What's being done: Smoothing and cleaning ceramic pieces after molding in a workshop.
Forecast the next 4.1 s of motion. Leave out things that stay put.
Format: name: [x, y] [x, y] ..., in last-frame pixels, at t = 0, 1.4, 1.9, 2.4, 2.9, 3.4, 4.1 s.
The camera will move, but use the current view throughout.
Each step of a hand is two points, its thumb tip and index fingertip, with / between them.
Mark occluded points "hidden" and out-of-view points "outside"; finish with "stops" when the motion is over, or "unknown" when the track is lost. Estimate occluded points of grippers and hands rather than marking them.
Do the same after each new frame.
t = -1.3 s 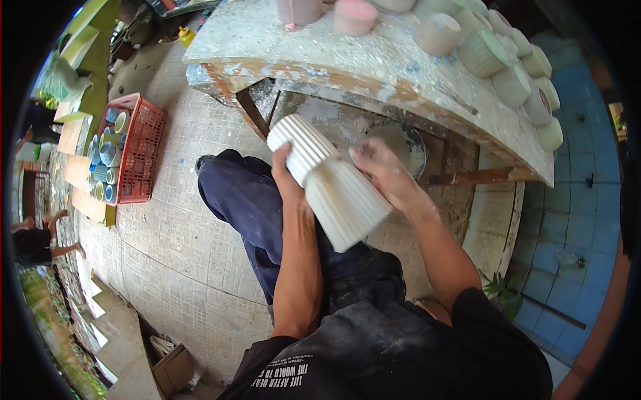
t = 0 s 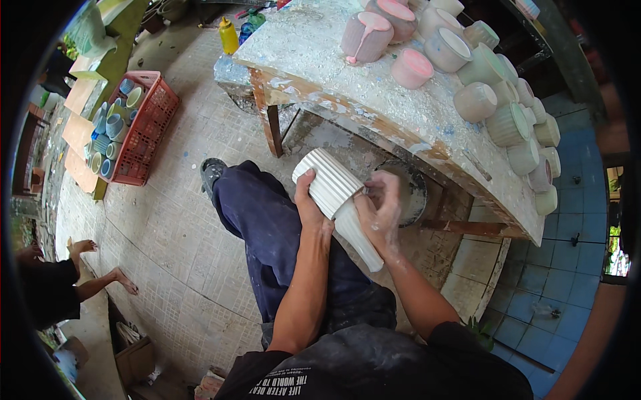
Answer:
white ribbed pot: [325, 181] [316, 178] [319, 175] [246, 217] [276, 219] [276, 221] [281, 224]
translucent white silicone mold: [357, 232] [355, 227] [358, 227] [294, 259] [299, 244] [314, 243] [309, 251]
left hand: [309, 171]/[321, 159] [303, 165]/[316, 162] [308, 164]/[316, 159] [224, 211]/[242, 199] [265, 211]/[273, 209] stops
right hand: [358, 190]/[367, 182] [326, 220]/[326, 196] [328, 215]/[329, 195] [260, 265]/[267, 227] [262, 250]/[271, 234] [288, 244]/[288, 232] [292, 247]/[292, 237]

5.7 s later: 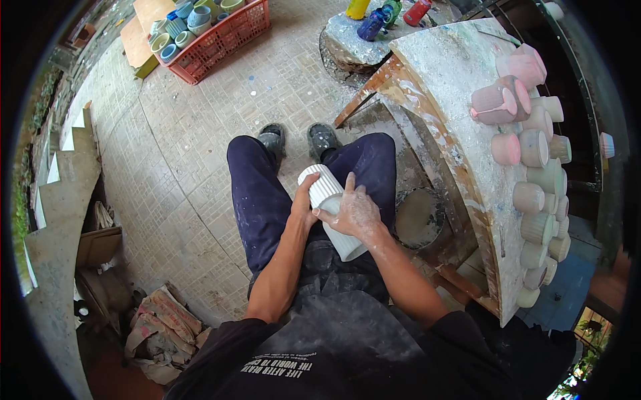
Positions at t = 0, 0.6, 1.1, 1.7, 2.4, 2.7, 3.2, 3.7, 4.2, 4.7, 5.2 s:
translucent white silicone mold: [345, 232] [337, 231] [335, 231] [334, 231] [335, 229] [334, 231] [333, 230] [341, 222] [325, 218] [332, 219] [329, 212]
left hand: [319, 172]/[327, 173] [314, 173]/[322, 177] [314, 171]/[325, 177] [309, 171]/[318, 173] [314, 172]/[321, 174] [313, 172]/[319, 174] [314, 172]/[320, 175] [314, 171]/[320, 175] [299, 168]/[306, 166] stops
right hand: [322, 216]/[348, 190] [312, 215]/[324, 197] [304, 219]/[325, 195] [318, 222]/[323, 198] [312, 216]/[324, 202] [312, 214]/[324, 202] [310, 214]/[321, 201] [312, 203]/[317, 195] [308, 207]/[325, 188] [310, 210]/[323, 189] [314, 208]/[323, 192]

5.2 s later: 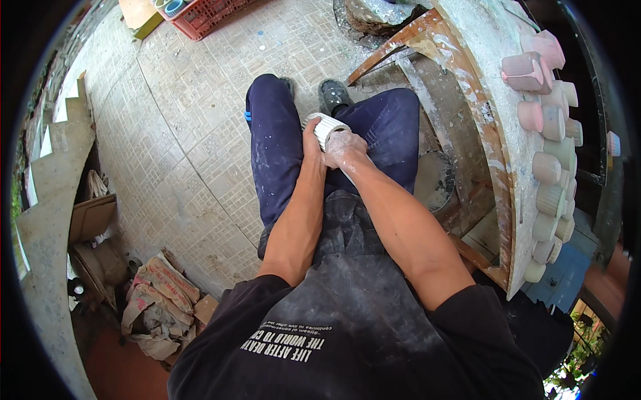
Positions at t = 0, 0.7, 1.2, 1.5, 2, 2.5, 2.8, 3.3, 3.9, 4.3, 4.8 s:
white ribbed pot: [327, 130] [334, 133] [329, 130] [329, 129] [342, 139] [342, 141] [346, 141] [349, 141] [324, 127] [335, 126] [338, 136]
translucent white silicone mold: [347, 165] [356, 174] [364, 158] [365, 156] [371, 174] [372, 189] [377, 197] [385, 183] [347, 174] [356, 183] [360, 183]
left hand: [317, 116]/[326, 117] [326, 119]/[333, 120] [314, 119]/[322, 119] [315, 119]/[327, 119] [335, 123]/[342, 126] [334, 120]/[342, 124] [338, 118]/[346, 123] [340, 117]/[348, 123] [314, 118]/[337, 114] [311, 114]/[342, 108] [325, 114]/[339, 119]
right hand: [331, 160]/[340, 144] [331, 159]/[342, 148] [333, 155]/[334, 143] [336, 151]/[336, 141] [339, 164]/[342, 146] [355, 170]/[356, 163] [358, 171]/[359, 167] [352, 180]/[355, 180] [355, 143]/[360, 141] [339, 165]/[350, 138] [339, 161]/[353, 149]

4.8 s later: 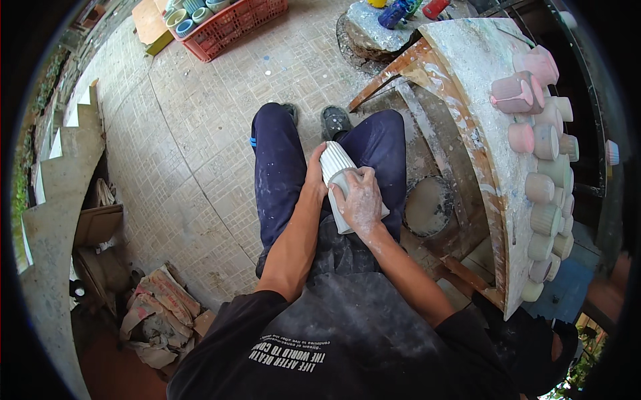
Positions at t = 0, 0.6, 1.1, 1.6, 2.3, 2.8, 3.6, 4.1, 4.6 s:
translucent white silicone mold: [355, 209] [357, 197] [354, 197] [353, 202] [357, 203] [359, 201] [361, 195] [368, 198] [383, 173]
left hand: [325, 142]/[338, 147] [323, 143]/[335, 146] [314, 145]/[326, 146] [319, 144]/[330, 146] [327, 143]/[334, 146] [324, 142]/[332, 144] [323, 143]/[332, 145] [336, 145]/[344, 149] [340, 143]/[347, 148]
right hand: [335, 188]/[349, 176] [317, 182]/[344, 167] [316, 180]/[343, 170] [325, 198]/[342, 180] [333, 184]/[347, 174] [333, 184]/[344, 175] [333, 184]/[344, 172] [339, 190]/[343, 179] [354, 197]/[354, 192]

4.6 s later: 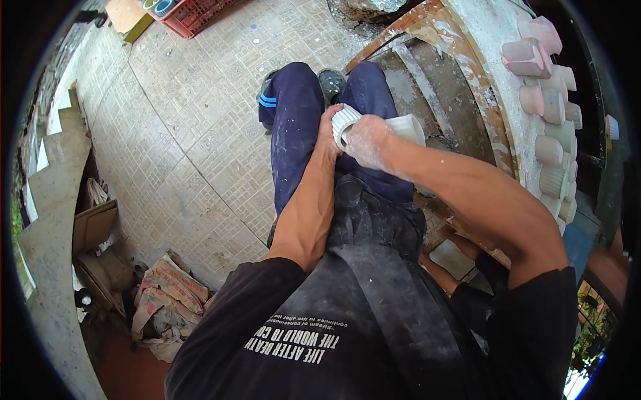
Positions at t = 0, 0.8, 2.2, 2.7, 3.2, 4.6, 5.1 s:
white ribbed pot: [346, 124] [330, 126] outside hidden hidden hidden hidden
translucent white silicone mold: [393, 133] [415, 194] [454, 127] [583, 148] [572, 192] [556, 160] [556, 160]
left hand: [342, 105]/[350, 109] [317, 106]/[333, 108] outside unknown
right hand: [363, 159]/[362, 153] [419, 221]/[421, 174] [468, 125]/[482, 89] unknown

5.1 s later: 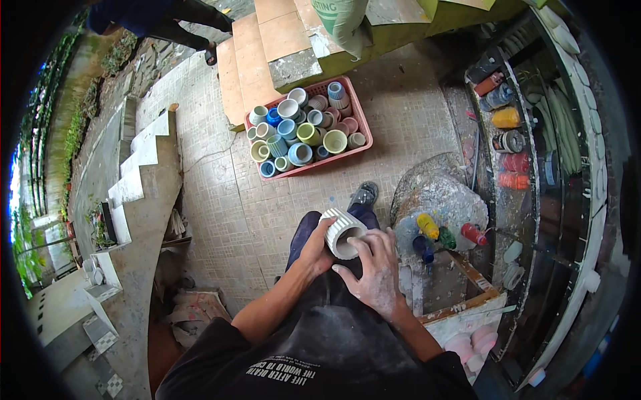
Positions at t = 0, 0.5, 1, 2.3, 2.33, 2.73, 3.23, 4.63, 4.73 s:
white ribbed pot: [344, 234] [356, 144] [345, 123] [347, 115] [345, 114] [345, 114] hidden hidden hidden
translucent white silicone mold: [407, 392] [407, 392] [407, 392] [407, 392] [407, 392] [407, 392] [407, 392] [372, 396] [373, 399]
left hand: [335, 219]/[350, 219] [350, 199]/[361, 210] [371, 227]/[369, 234] [361, 236]/[358, 239] [360, 237]/[357, 239] [330, 260]/[317, 261] [313, 174]/[308, 171] outside/[412, 399] outside
right hand: [341, 268]/[350, 241] [363, 158]/[366, 135] [349, 130]/[352, 113] [355, 121]/[354, 107] [353, 120]/[353, 107] [355, 239]/[360, 237] [358, 364]/[361, 367] outside/[407, 399] outside

